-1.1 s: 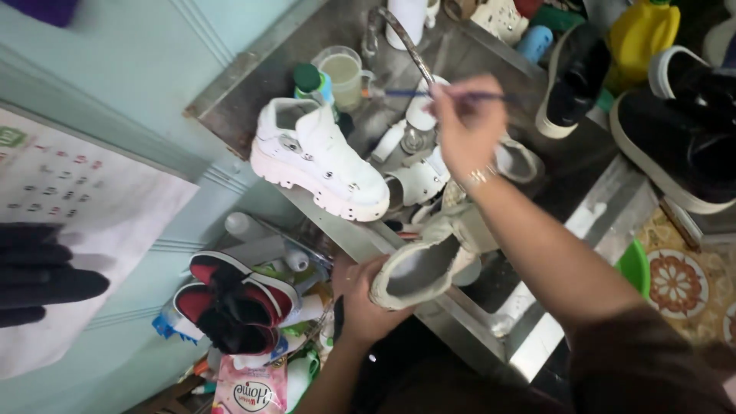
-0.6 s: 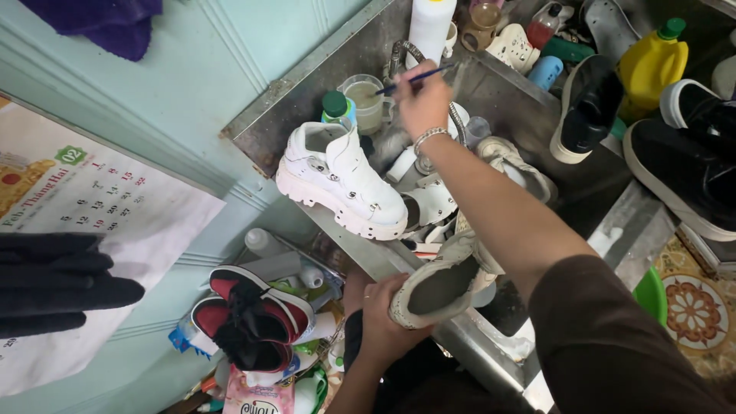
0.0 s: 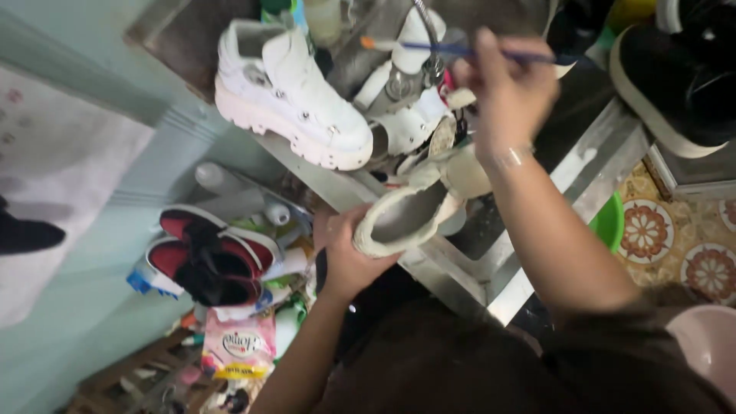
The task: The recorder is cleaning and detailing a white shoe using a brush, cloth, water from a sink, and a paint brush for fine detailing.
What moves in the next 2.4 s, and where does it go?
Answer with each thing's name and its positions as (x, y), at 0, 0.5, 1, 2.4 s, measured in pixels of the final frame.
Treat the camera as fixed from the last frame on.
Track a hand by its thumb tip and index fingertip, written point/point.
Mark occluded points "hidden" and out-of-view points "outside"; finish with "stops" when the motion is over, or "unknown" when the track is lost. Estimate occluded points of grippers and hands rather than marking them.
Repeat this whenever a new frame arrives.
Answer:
blue paint brush: (466, 51) (463, 226) (475, 235) (450, 49)
right hand: (488, 38)/(503, 46) (473, 218)/(486, 221) (478, 227)/(493, 228) (452, 48)/(475, 44)

